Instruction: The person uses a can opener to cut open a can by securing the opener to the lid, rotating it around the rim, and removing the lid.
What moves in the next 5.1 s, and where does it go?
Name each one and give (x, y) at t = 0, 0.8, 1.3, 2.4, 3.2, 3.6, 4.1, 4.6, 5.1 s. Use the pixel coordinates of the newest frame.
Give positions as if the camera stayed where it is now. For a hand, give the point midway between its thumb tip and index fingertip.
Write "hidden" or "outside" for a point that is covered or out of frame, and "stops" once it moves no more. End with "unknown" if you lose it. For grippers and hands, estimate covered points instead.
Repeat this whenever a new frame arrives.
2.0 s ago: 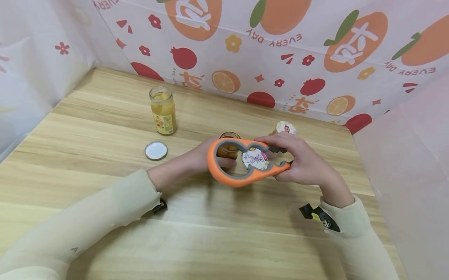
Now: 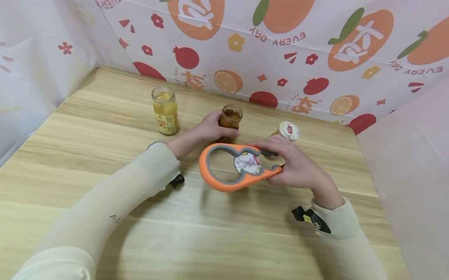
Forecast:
orange and gray jar opener: (240, 166) (238, 162) (243, 149) (228, 171) (230, 173) (237, 169) (249, 158) (262, 144) (262, 144)
white jar lid with purple print: (247, 163) (246, 161) (249, 153) (238, 168) (239, 168) (237, 166) (233, 160) (231, 167) (229, 168)
left hand: (226, 126) (206, 114) (221, 137) (225, 157) (228, 159) (230, 164) (227, 162) (229, 168) (230, 170)
right hand: (243, 163) (242, 159) (244, 154) (233, 164) (235, 161) (241, 159) (252, 153) (265, 145) (267, 146)

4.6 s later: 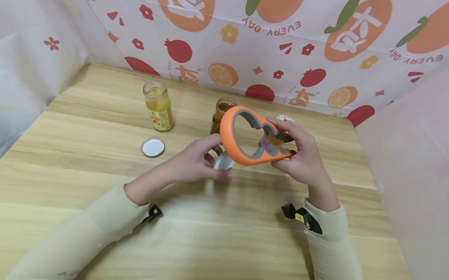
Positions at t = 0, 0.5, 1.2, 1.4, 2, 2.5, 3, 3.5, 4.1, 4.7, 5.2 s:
orange and gray jar opener: (255, 138) (256, 137) (255, 140) (254, 140) (252, 140) (256, 137) (282, 120) (288, 113) (283, 115) (282, 117) (275, 120)
jar of orange fruit with purple label: (272, 137) (272, 137) (272, 137) (272, 137) (272, 137) (272, 137) (272, 137) (279, 132) (277, 140) (273, 154) (268, 169)
cream jar lid with red logo: (284, 122) (284, 122) (284, 122) (284, 122) (284, 122) (284, 122) (284, 122) (288, 123) (285, 126) (280, 146) (278, 164)
left hand: (223, 163) (224, 165) (212, 160) (211, 161) (211, 164) (226, 158) (256, 131) (271, 127) (277, 139) (273, 154) (266, 173)
right hand: (259, 139) (261, 139) (259, 139) (258, 139) (255, 140) (261, 138) (283, 129) (289, 121) (284, 122) (282, 125) (276, 128)

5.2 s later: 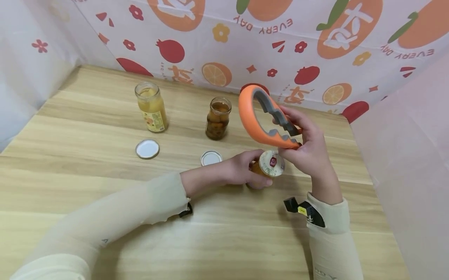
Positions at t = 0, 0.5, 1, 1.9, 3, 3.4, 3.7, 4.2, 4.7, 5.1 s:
orange and gray jar opener: (268, 119) (261, 125) (245, 151) (240, 182) (238, 183) (240, 187) (241, 190) (244, 190) (253, 190) (270, 190)
jar of orange fruit with purple label: (261, 168) (252, 178) (240, 186) (238, 185) (235, 186) (236, 187) (236, 188) (238, 187) (245, 187) (250, 175)
cream jar lid with red logo: (272, 163) (263, 173) (251, 181) (249, 181) (246, 179) (247, 181) (247, 181) (248, 181) (258, 181) (277, 180)
left hand: (261, 173) (252, 183) (242, 187) stops
right hand: (269, 127) (264, 133) (254, 148) (252, 174) (244, 181) (251, 173) (244, 165) (241, 155) (248, 155) (267, 161)

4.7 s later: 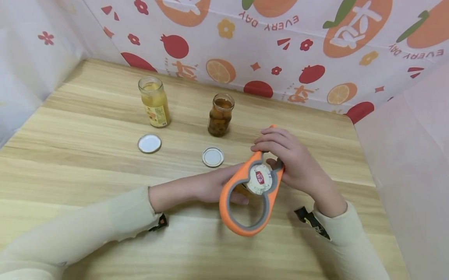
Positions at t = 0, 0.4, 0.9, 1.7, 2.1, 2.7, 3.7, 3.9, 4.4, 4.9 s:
orange and gray jar opener: (253, 188) (271, 189) (277, 190) (277, 192) (276, 192) (272, 192) (271, 194) (269, 193) (267, 193) (265, 177)
jar of orange fruit with purple label: (246, 185) (252, 173) (259, 164) (265, 153) (269, 143) (272, 136) (277, 127) stops
cream jar lid with red logo: (259, 179) (278, 179) (285, 181) (284, 183) (282, 185) (279, 186) (277, 186) (276, 186) (275, 184) (275, 171)
left hand: (246, 186) (248, 181) (256, 169) (263, 155) (265, 146) (268, 137) (272, 126) (271, 124) (261, 130) (255, 163)
right hand: (250, 153) (269, 159) (275, 163) (274, 168) (274, 170) (271, 172) (268, 173) (267, 173) (267, 170) (267, 161)

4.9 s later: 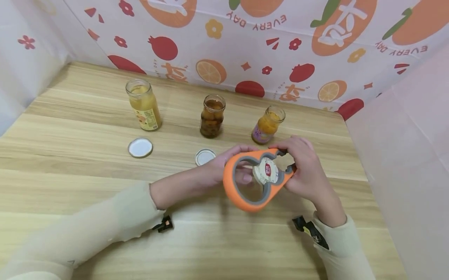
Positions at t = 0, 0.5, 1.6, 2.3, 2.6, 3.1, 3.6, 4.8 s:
orange and gray jar opener: (257, 177) (248, 176) (256, 173) (276, 158) (282, 153) (283, 152) (283, 152) (293, 139)
cream jar lid with red logo: (267, 171) (257, 169) (251, 175) (260, 174) (259, 171) hidden hidden (265, 169)
left hand: (246, 163) (249, 161) (244, 171) (256, 182) (259, 178) (256, 176) (265, 168) (229, 167)
right hand: (259, 161) (248, 159) (265, 152) (282, 146) (286, 144) (287, 143) (286, 143) (290, 138)

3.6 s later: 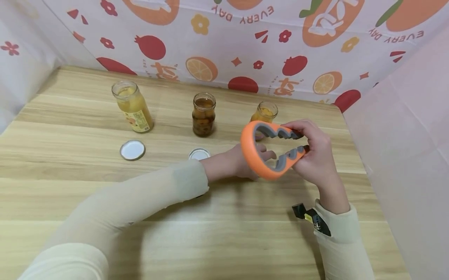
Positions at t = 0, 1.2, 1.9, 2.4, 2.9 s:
orange and gray jar opener: (273, 149) (283, 134) (310, 113) (292, 133) (291, 140)
left hand: (258, 166) (218, 167) (181, 172) (187, 180) (189, 184)
right hand: (276, 139) (281, 134) (297, 125) (291, 139) (288, 152)

